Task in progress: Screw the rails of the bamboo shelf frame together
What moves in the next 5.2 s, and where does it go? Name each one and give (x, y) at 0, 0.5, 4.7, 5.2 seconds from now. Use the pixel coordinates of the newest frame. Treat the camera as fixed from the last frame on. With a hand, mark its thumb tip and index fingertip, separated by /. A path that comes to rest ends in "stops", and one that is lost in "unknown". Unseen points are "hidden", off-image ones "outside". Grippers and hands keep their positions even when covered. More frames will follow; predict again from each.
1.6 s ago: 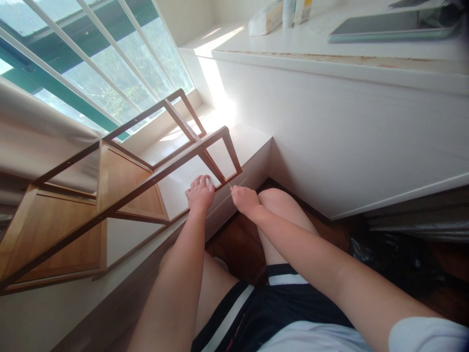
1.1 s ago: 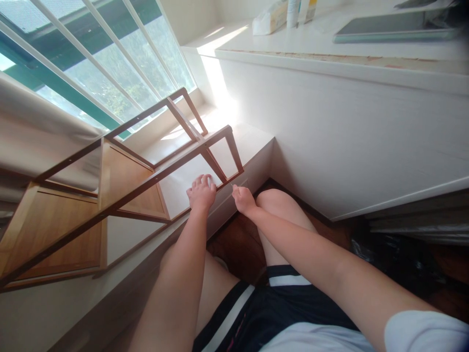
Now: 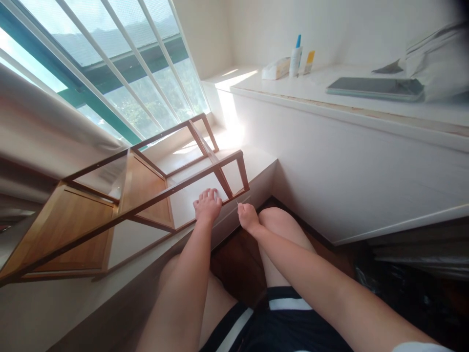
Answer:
small metal screw: hidden hidden (316, 276) (243, 232)
right hand: (240, 203)/(238, 215) (239, 214)/(240, 227) (314, 283)/(315, 285) (246, 234)/(248, 234)

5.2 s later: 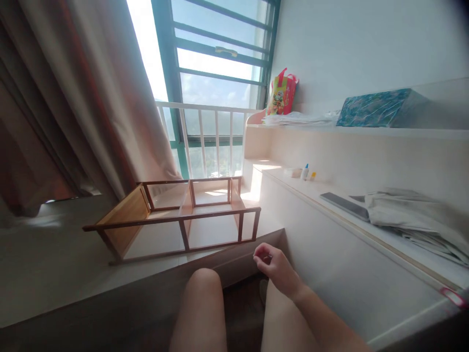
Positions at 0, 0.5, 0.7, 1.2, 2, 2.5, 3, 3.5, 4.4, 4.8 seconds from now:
small metal screw: (255, 257) (249, 229) (247, 221) (244, 214) stops

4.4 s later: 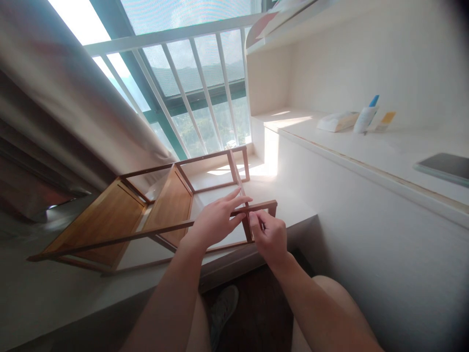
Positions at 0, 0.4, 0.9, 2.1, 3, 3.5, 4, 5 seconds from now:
small metal hex key: hidden hidden hidden hidden hidden hidden (262, 261) (268, 235)
left hand: (244, 215)/(253, 201) (244, 215)/(254, 201) (245, 215)/(253, 201) (244, 214)/(253, 200) (245, 213)/(251, 196) (274, 275)/(272, 278) (262, 263)/(264, 266) (243, 251)/(252, 217)
right hand: (252, 216)/(251, 223) (250, 217)/(249, 224) (249, 216)/(251, 218) (249, 216)/(249, 217) (253, 218)/(256, 221) (285, 245)/(274, 253) (278, 254)/(262, 258) (276, 250)/(284, 265)

